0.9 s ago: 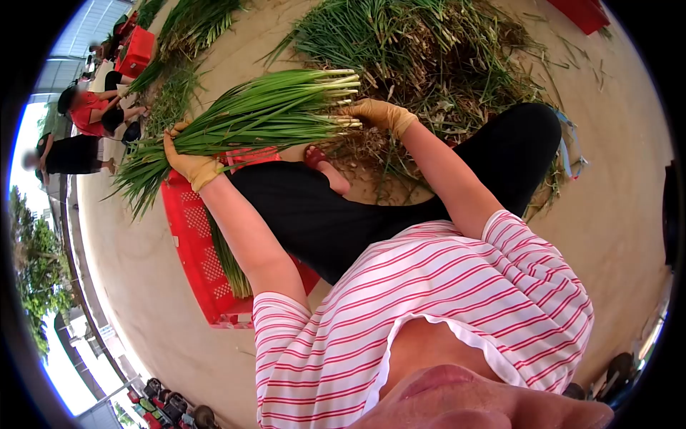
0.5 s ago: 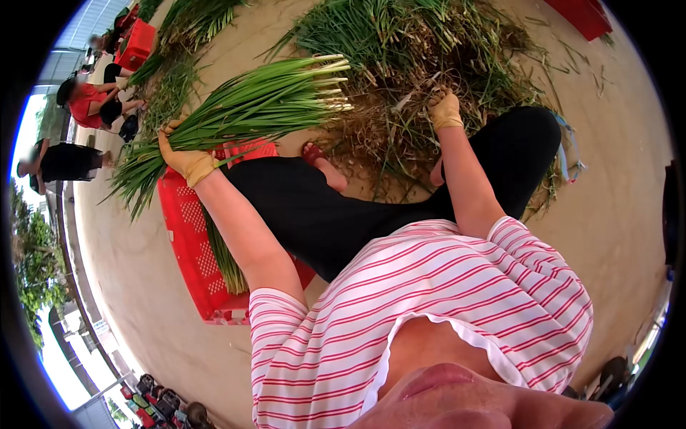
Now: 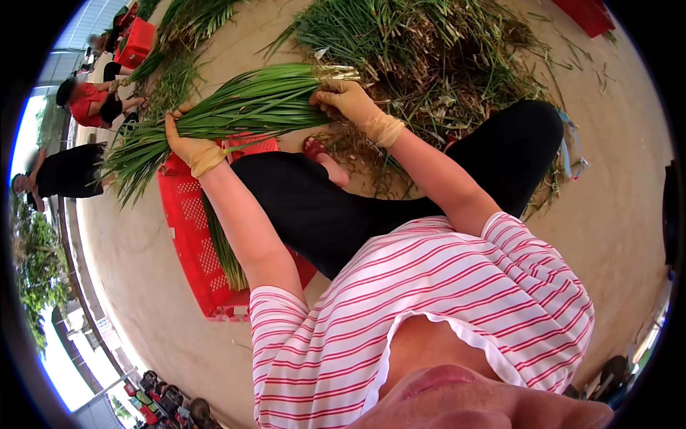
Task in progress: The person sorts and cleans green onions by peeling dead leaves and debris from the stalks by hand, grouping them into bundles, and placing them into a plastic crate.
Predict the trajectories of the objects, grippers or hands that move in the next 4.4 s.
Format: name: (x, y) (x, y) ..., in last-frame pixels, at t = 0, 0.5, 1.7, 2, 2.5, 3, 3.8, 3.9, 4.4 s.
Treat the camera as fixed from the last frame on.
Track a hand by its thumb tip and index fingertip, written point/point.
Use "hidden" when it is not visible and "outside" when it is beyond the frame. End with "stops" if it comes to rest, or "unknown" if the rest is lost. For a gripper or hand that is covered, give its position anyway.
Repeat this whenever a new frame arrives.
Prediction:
right hand: (317, 96)/(313, 100) (482, 56)/(463, 54) (480, 50)/(474, 57) (323, 81)/(327, 77) (357, 64)/(351, 69) (365, 59)/(359, 71) (429, 50)/(418, 64) (350, 80)/(360, 84) (373, 63)/(370, 77)

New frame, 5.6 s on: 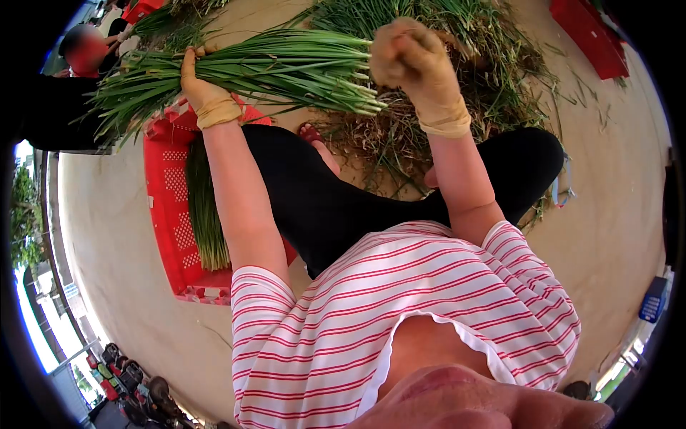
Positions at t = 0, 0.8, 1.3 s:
left hand: (188, 53)/(196, 54) (177, 62)/(187, 62) (176, 63)/(185, 65)
right hand: (404, 29)/(391, 57) (401, 59)/(398, 65) (355, 73)/(355, 80)

